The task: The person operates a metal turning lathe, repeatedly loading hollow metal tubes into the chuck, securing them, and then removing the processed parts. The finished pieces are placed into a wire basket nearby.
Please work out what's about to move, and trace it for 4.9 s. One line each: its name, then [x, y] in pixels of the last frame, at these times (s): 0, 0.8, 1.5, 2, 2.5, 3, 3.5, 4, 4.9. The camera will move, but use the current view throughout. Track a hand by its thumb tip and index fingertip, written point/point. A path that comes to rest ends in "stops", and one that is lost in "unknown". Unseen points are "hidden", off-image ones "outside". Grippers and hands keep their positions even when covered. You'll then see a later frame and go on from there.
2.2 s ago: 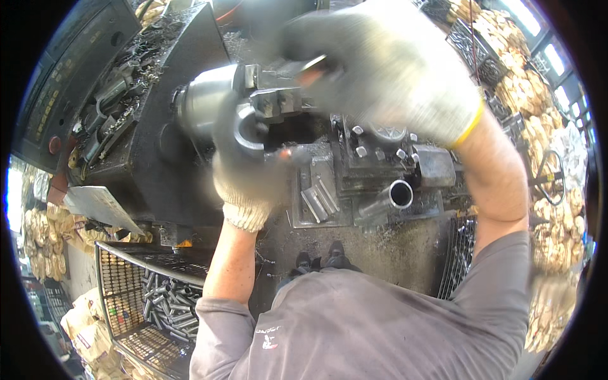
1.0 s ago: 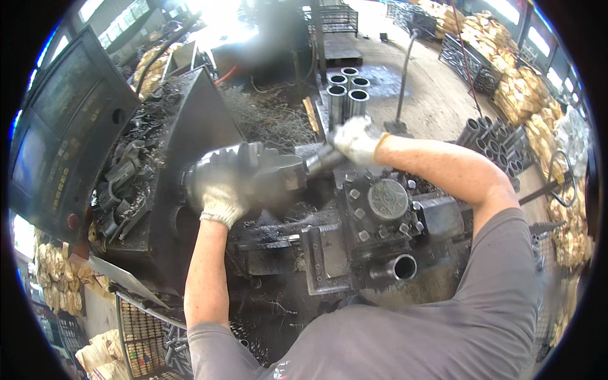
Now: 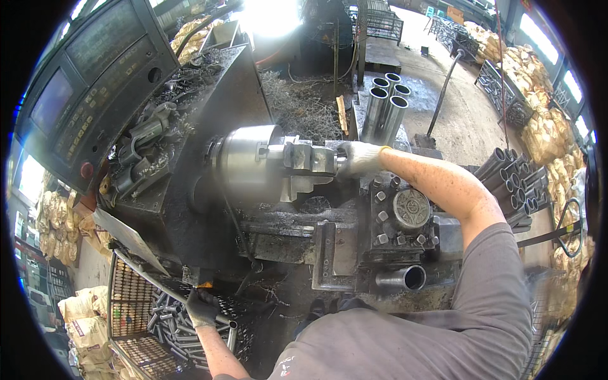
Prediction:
hollow steel tube: [402, 278] [402, 278] [399, 276] outside outside hidden hidden hidden hidden
left hand: [192, 288]/[197, 293] [119, 146]/[100, 131] [280, 378]/[277, 374] outside outside outside outside unknown
right hand: [339, 178]/[343, 165] [457, 267]/[461, 247] [399, 290]/[406, 260] outside/[279, 375] outside outside unknown

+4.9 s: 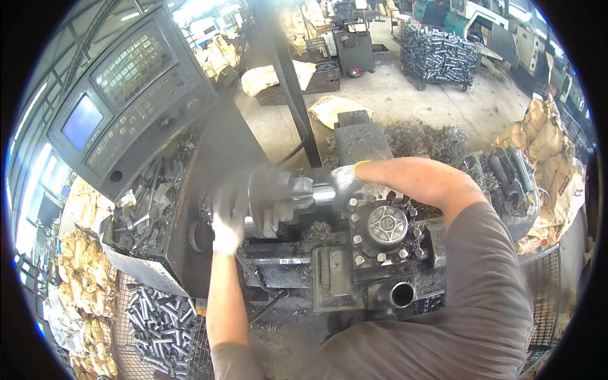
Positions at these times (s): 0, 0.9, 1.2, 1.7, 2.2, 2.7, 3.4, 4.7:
hollow steel tube: [395, 295] [395, 295] [395, 295] [395, 295] [395, 295] [395, 295] [365, 314] [326, 195]
hollow steel tube: [323, 193] [293, 296] [274, 298] [316, 287] [307, 306] hidden hidden hidden
split steel sleeve half: hidden [324, 277] [312, 269] [322, 279] [322, 303] [333, 290] [335, 292] hidden
left hand: [244, 202]/[233, 183] [275, 295]/[270, 290] [296, 296]/[285, 287] [261, 314]/[260, 310] [315, 284]/[323, 278] [313, 277]/[309, 268] [277, 288]/[313, 292] [243, 316]/[245, 313]
right hand: [345, 205]/[345, 193] [351, 250]/[312, 245] [337, 241]/[300, 242] [331, 259]/[318, 248] [311, 323]/[320, 309] [334, 312]/[329, 311] [356, 306]/[366, 288] [338, 210]/[336, 191]

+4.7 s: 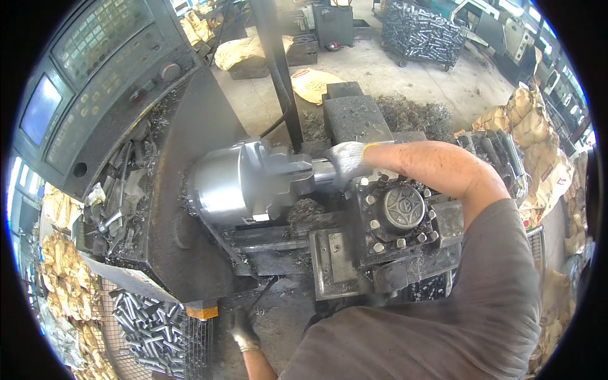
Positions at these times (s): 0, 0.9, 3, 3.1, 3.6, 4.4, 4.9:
left hand: [237, 310]/[239, 306] [201, 323]/[203, 318] outside outside outside unknown
right hand: [337, 188]/[332, 168] [345, 166]/[346, 138] unknown

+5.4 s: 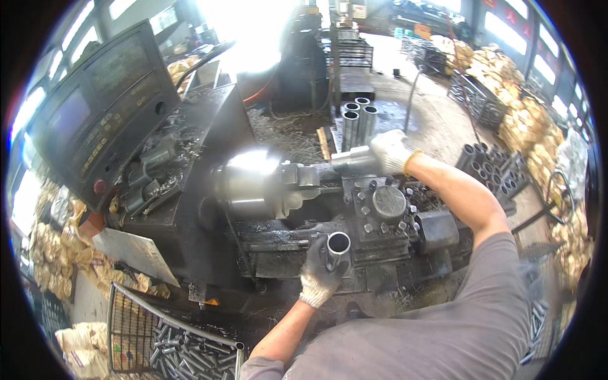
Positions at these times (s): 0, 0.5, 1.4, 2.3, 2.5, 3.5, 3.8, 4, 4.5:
hollow steel tube: [355, 160] [317, 289] [393, 269] stops
hollow steel tube: [335, 250] [336, 252] [309, 248] [292, 218] [329, 169] [318, 178] [324, 181] stops
split steel sleeve half: [363, 160] [331, 296] [321, 283] [316, 219] [338, 165] hidden hidden hidden hidden
left hand: [344, 262]/[322, 239] [318, 282]/[319, 277] [305, 241]/[294, 229] [320, 234]/[317, 230] [316, 247]/[314, 248] [194, 311]/[203, 315] [184, 311]/[171, 312] [139, 215]/[119, 200] [157, 220]/[142, 208]
right hand: [381, 167]/[379, 155] [335, 316]/[344, 298] [368, 306]/[366, 296] [327, 240]/[310, 187] [355, 171]/[340, 150] [323, 193]/[326, 186] [362, 170]/[361, 150] [442, 204]/[442, 192] [430, 279]/[432, 266]

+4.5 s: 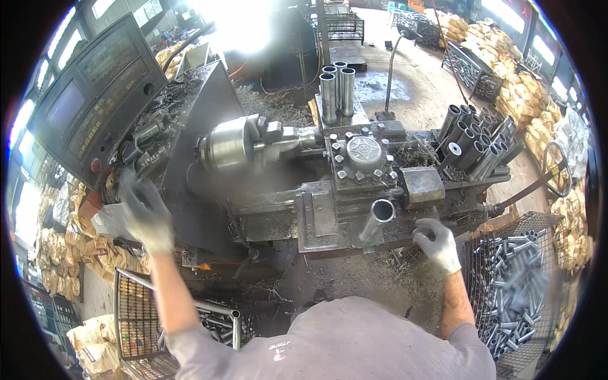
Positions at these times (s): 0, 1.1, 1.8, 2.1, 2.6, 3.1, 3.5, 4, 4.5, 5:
hollow steel tube: [377, 220] outside hidden hidden hidden hidden hidden hidden hidden hidden
left hand: [144, 183]/[130, 173] outside outside outside unknown
right hand: [418, 236]/[419, 223] outside outside outside unknown

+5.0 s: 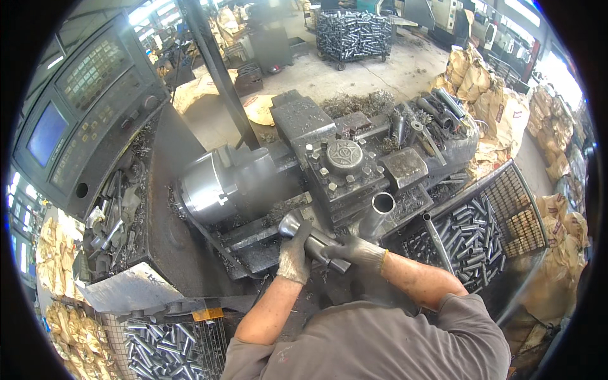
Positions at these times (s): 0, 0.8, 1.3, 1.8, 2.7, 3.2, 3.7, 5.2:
hollow steel tube: [377, 215] [373, 212] [274, 260] [261, 142] [268, 157] [273, 156] [273, 156] hidden
split steel sleeve half: [321, 247] [330, 242] [315, 223] [275, 136] hidden hidden hidden hidden
split steel sleeve half: hidden [312, 256] [270, 266] [278, 148] hidden hidden hidden hidden
left hand: [308, 223]/[312, 225] [298, 245]/[313, 245] [256, 241]/[271, 239] [229, 191]/[208, 159] [207, 332]/[216, 331] [186, 307]/[169, 305] [148, 142]/[121, 128] outside
right hand: [322, 253]/[323, 245] [363, 228]/[370, 219] [313, 240]/[310, 218] [292, 147]/[279, 123] [283, 169]/[276, 158] [334, 157]/[319, 141] [343, 238]/[324, 222] outside

